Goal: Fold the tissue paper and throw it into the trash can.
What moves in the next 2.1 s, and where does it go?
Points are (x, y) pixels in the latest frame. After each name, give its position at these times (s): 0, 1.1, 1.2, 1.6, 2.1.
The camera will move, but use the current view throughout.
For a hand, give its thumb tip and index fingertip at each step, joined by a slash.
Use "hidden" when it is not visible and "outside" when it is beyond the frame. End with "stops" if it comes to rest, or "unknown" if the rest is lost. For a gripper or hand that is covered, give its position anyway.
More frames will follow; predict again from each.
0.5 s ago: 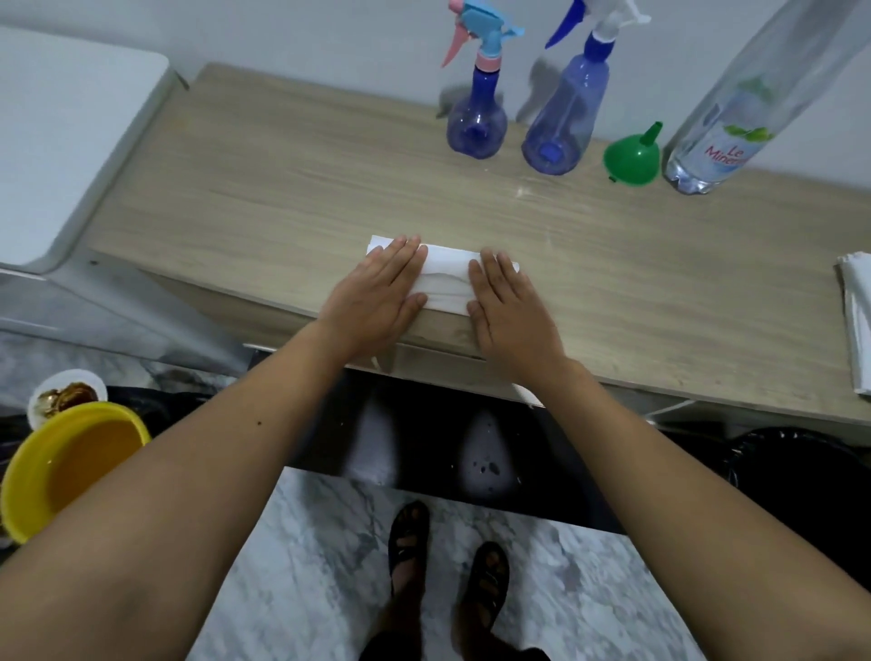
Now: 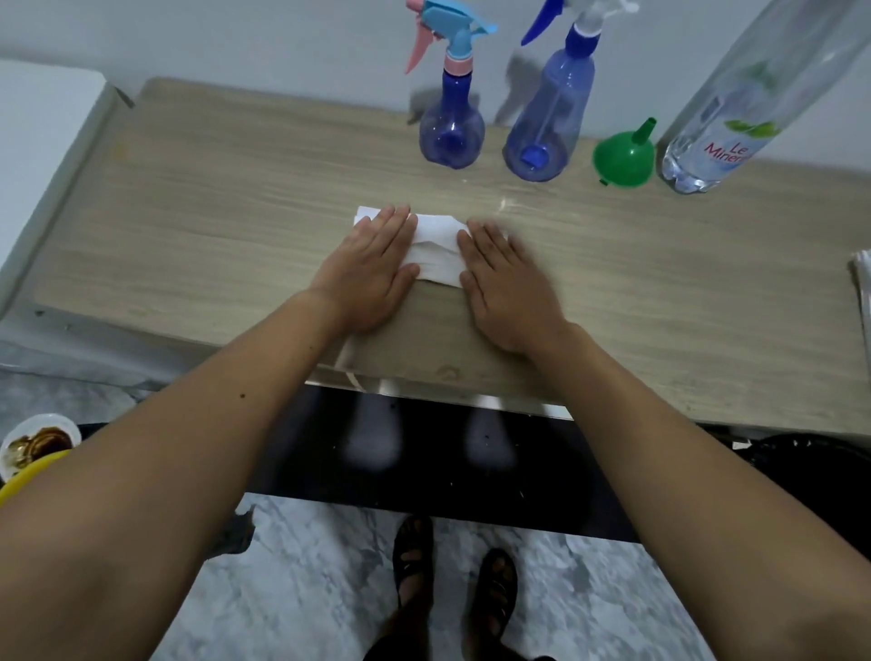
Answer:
folded white tissue paper: (434, 249) (658, 294) (672, 306) (696, 352) (709, 416)
left hand: (413, 264)/(404, 221) (637, 311)/(619, 266) (648, 324)/(630, 276) (673, 373)/(657, 319) (656, 424)/(678, 393)
right hand: (468, 272)/(467, 234) (704, 329)/(694, 290) (718, 341)/(707, 302) (739, 390)/(730, 347) (758, 450)/(748, 422)

